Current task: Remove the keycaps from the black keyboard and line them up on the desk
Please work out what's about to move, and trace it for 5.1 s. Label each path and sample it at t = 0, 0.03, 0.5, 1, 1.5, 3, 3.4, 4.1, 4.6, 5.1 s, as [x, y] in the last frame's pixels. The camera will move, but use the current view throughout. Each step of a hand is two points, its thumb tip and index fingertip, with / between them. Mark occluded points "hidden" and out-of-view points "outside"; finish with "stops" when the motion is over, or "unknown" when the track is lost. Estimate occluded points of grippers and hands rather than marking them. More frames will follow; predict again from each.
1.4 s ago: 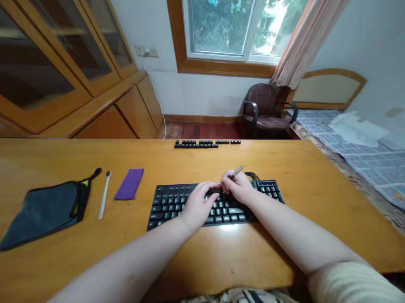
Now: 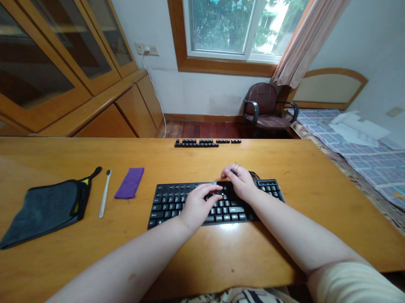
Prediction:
wire keycap puller with black handle: [234, 171] [234, 172] [227, 184] [227, 184] [237, 150] [224, 140] stops
small black keycap: [220, 192] [220, 192] [216, 185] [216, 184] [222, 149] [222, 146] stops
left hand: [219, 195]/[222, 189] [218, 194]/[221, 188] [214, 188]/[212, 183] [215, 188]/[214, 183] [213, 186]/[213, 181] [214, 189]/[216, 186] [214, 189]/[216, 186] [214, 189]/[217, 186] [228, 209]/[232, 199] [226, 206]/[232, 198]
right hand: [226, 170]/[224, 178] [226, 171]/[223, 177] [216, 191]/[214, 184] [217, 189]/[215, 184] [222, 152]/[223, 147] [224, 146]/[223, 143] stops

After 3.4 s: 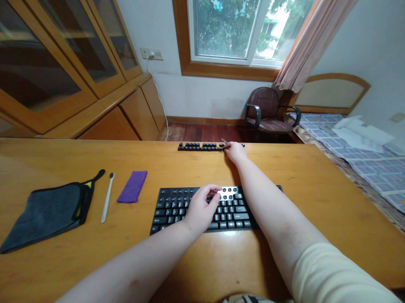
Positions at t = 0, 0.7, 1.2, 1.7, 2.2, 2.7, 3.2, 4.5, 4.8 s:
wire keycap puller with black handle: [227, 145] [227, 144] [228, 144] [226, 144] [226, 144] [226, 144] [239, 133] [230, 184] [231, 187]
left hand: [218, 195]/[220, 191] [218, 195]/[221, 191] [232, 216]/[237, 205] [231, 213]/[236, 204] [231, 213]/[236, 205] [231, 213]/[236, 205] [233, 220]/[236, 203] [237, 235]/[238, 202] [237, 235]/[238, 202]
right hand: [226, 150]/[225, 148] [226, 149]/[224, 147] [227, 149]/[226, 147] [226, 150]/[225, 148] [226, 150]/[225, 148] [226, 150]/[225, 148] [235, 130]/[233, 136] [223, 193]/[230, 194] [227, 198]/[227, 200]

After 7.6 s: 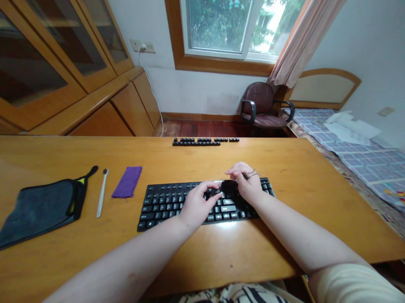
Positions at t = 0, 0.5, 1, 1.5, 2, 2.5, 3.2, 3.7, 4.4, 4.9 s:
wire keycap puller with black handle: [246, 175] [230, 188] [238, 140] [230, 138] [228, 142] [228, 141] [227, 140] [228, 140] [268, 121] [245, 165]
wide black keycap: [215, 191] [216, 185] [229, 139] [227, 143] stops
left hand: [219, 194]/[219, 188] [215, 189]/[216, 181] [216, 190]/[208, 173] [216, 192]/[211, 176] [215, 191]/[212, 175] [215, 192]/[212, 176] [215, 192]/[212, 176] [216, 192]/[212, 176] [220, 196]/[225, 195] [226, 223]/[235, 203]
right hand: [236, 172]/[227, 175] [220, 193]/[217, 185] [233, 143]/[232, 138] [228, 146]/[229, 144] [226, 146]/[227, 144] [225, 145]/[226, 143] [225, 145]/[226, 143] [225, 145]/[226, 143] [288, 107]/[261, 119] [238, 166]/[239, 168]

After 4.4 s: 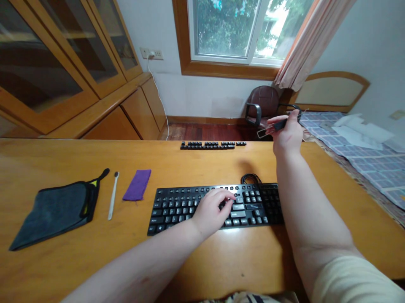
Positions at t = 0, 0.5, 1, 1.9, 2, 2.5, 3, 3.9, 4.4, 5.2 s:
black keyboard: [219, 207] [217, 209] [203, 211] stops
wire keycap puller with black handle: [279, 125] [254, 170] [237, 177] [236, 185] [237, 185] [248, 176] [245, 181] [242, 183] [242, 182] [242, 186]
small black keycap: [247, 194] [247, 194] hidden hidden hidden hidden [230, 195] [227, 195] hidden hidden
left hand: [230, 202]/[235, 200] [235, 229]/[244, 208] [242, 232]/[243, 198] [240, 230]/[239, 202] [240, 229]/[240, 201] [238, 216]/[234, 194] [227, 199]/[229, 190] [226, 199]/[225, 189] [230, 201]/[236, 197] [232, 204]/[235, 203]
right hand: [300, 112]/[271, 124] [247, 170]/[248, 173] [230, 182]/[231, 184] [227, 192]/[230, 193] [227, 191]/[231, 194] [236, 177]/[239, 185] [235, 187]/[232, 191] [230, 189]/[229, 190] [231, 186]/[231, 189] [231, 191]/[231, 195]

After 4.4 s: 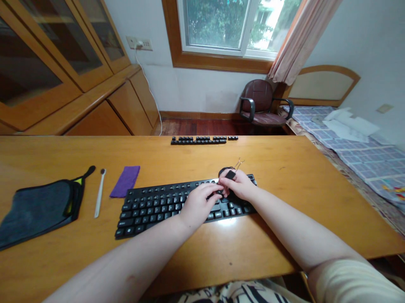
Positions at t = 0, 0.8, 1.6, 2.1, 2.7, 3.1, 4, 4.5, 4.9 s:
wire keycap puller with black handle: [230, 175] [230, 180] [228, 180] [227, 180] [237, 170] [229, 186] [237, 146] [234, 143] [234, 141]
small black keycap: hidden hidden hidden hidden [216, 192] [217, 190] [234, 146] [230, 144] [231, 142]
left hand: [219, 194]/[225, 190] [221, 197]/[224, 196] [223, 198]/[224, 197] [222, 198]/[223, 196] [218, 194]/[219, 190] stops
right hand: [220, 180]/[220, 183] [220, 184]/[220, 188] [217, 187]/[219, 191] [217, 186]/[219, 192] [231, 170]/[224, 171] [221, 195]/[217, 189] [234, 149]/[235, 148] [232, 146]/[231, 144] [232, 144]/[231, 142]

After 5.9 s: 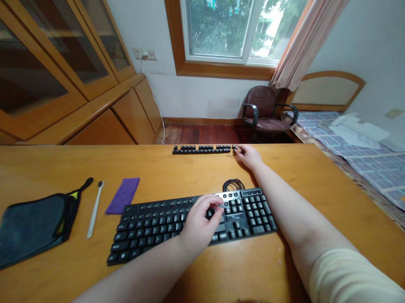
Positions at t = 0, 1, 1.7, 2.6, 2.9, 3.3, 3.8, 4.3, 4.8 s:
wire keycap puller with black handle: [239, 151] [239, 141] [238, 148] [242, 149] [234, 152] stops
right hand: [237, 152]/[235, 149] [241, 142]/[237, 141] [239, 151]/[235, 145] [235, 151]/[236, 145] [229, 152]/[229, 150] stops

